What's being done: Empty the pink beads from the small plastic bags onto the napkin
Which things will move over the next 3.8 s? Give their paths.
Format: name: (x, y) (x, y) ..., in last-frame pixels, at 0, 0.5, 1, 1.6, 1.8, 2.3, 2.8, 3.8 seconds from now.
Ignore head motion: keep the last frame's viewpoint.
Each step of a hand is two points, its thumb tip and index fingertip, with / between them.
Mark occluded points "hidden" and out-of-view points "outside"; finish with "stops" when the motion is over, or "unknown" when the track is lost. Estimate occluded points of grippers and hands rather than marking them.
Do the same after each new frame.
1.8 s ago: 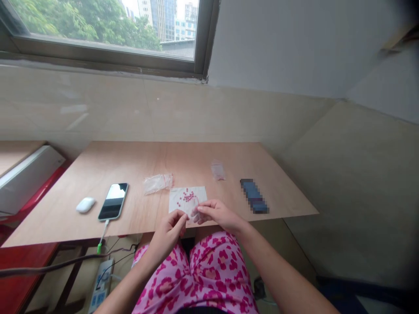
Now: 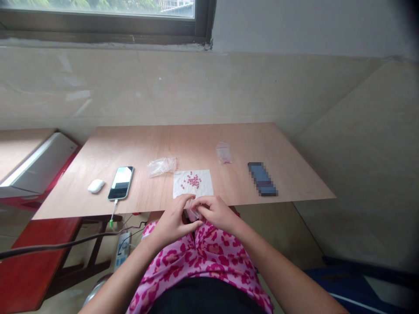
small clear plastic bag: (191, 212) (187, 210) (185, 211) (174, 187) (175, 180) (180, 179) (181, 179) (177, 171)
left hand: (198, 219)/(197, 198) (196, 214)/(196, 202) (192, 212)/(192, 210) (184, 191)/(181, 181) (183, 185)/(179, 174) (183, 186)/(181, 177) (185, 184)/(182, 176) (181, 175)/(183, 168)
right hand: (197, 208)/(191, 213) (200, 210)/(188, 211) (197, 217)/(181, 208) (204, 169)/(201, 171) (202, 161)/(199, 164) (198, 165)/(194, 169) stops

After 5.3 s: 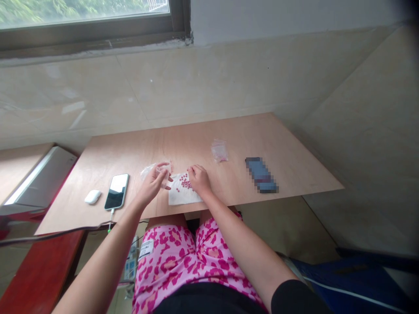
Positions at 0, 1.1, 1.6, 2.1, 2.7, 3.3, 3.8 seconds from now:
small clear plastic bag: (164, 173) (173, 172) (149, 170) hidden hidden hidden hidden
small clear plastic bag: (220, 151) (220, 151) (220, 151) (220, 151) (218, 148) (189, 189) (188, 194)
left hand: (168, 169)/(170, 165) (166, 173)/(170, 167) (150, 172)/(149, 160) (157, 175)/(145, 161) (166, 191)/(168, 185) (188, 199)/(187, 202) (179, 194)/(179, 192)
right hand: (190, 168)/(188, 174) (191, 168)/(187, 174) (190, 169)/(187, 174) (193, 164)/(192, 165) (221, 155)/(222, 144) (191, 187)/(196, 176) (196, 186)/(196, 189)

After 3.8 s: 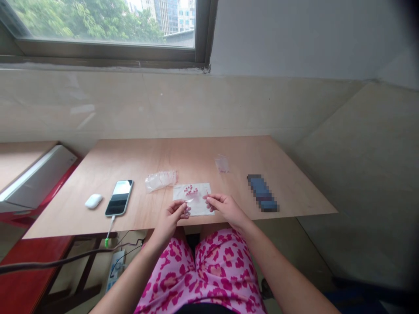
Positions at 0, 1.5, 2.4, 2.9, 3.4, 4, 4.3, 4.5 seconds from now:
small clear plastic bag: (196, 205) (195, 225) (196, 225) (195, 228) (194, 224) (190, 222) stops
left hand: (188, 204)/(187, 203) (196, 214)/(192, 225) (199, 220)/(201, 220) (195, 220)/(194, 232) (187, 219)/(184, 229) (201, 227)/(198, 213) (196, 217)/(197, 216) (197, 219)/(198, 217)
right hand: (206, 198)/(204, 201) (195, 223)/(198, 224) (194, 217)/(195, 221) (193, 219)/(197, 224) (198, 225)/(200, 225) (197, 217)/(198, 215) (199, 221)/(193, 221) (198, 227)/(189, 223)

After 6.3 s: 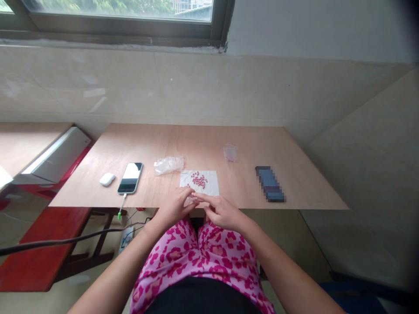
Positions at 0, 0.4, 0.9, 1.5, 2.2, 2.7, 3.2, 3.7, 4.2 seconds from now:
small clear plastic bag: (191, 201) (182, 194) (184, 179) (188, 178) (190, 177) (181, 164) (152, 152) (171, 163) hidden
left hand: (198, 202)/(196, 199) (192, 190)/(192, 188) (190, 181)/(186, 175) (190, 184)/(188, 178) (191, 183)/(188, 177) (176, 152)/(188, 157) (157, 153)/(156, 149) (173, 168)/(167, 156) (170, 167)/(159, 152)
right hand: (208, 209)/(192, 195) (213, 189)/(205, 188) (210, 162)/(206, 163) (206, 167)/(201, 170) (205, 167)/(201, 171) (206, 166)/(200, 169) (205, 167)/(200, 170) (204, 167)/(200, 170) (229, 155)/(229, 154)

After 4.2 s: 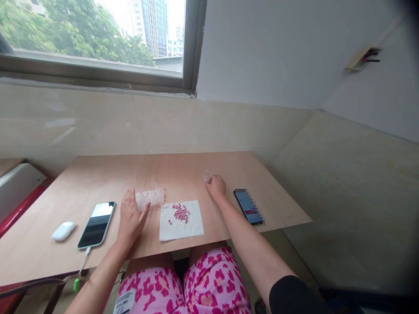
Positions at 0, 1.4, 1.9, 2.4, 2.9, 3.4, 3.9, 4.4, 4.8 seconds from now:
small clear plastic bag: (209, 176) (183, 235) (184, 248) (185, 250) (183, 251) (180, 246) (184, 241) (179, 244) (180, 245)
left hand: (149, 203)/(136, 188) (185, 237)/(180, 245) (187, 242)/(186, 248) (187, 243)/(183, 253) (185, 242)/(183, 254) (176, 242)/(173, 250) (193, 254)/(189, 228) (185, 235)/(189, 235) (186, 238)/(188, 240)
right hand: (209, 183)/(209, 181) (188, 228)/(190, 231) (184, 237)/(188, 242) (182, 245)/(187, 246) (182, 241)/(185, 247) (185, 246)/(189, 244) (187, 239)/(191, 234) (185, 248)/(183, 247) (188, 243)/(184, 245)

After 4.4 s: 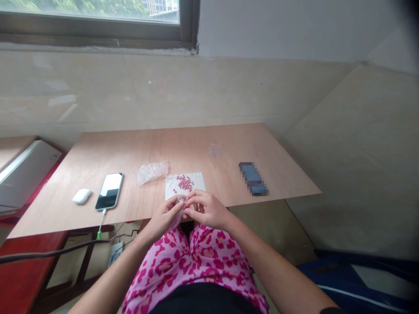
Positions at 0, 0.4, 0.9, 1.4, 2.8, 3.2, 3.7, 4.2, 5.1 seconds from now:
small clear plastic bag: (181, 208) (183, 209) (182, 209) (176, 201) (174, 183) (175, 182) (174, 182) (173, 183) (139, 167)
left hand: (185, 201)/(191, 201) (187, 204)/(190, 206) (190, 210)/(190, 205) (182, 205)/(181, 193) (171, 186)/(173, 180) (172, 186)/(173, 179) (173, 188)/(173, 180) (175, 188)/(173, 179) (140, 167)/(137, 158)
right hand: (186, 211)/(184, 211) (189, 207)/(185, 210) (195, 219)/(178, 207) (194, 201)/(186, 195) (191, 167)/(184, 171) (190, 167)/(185, 172) (190, 167)/(185, 173) stops

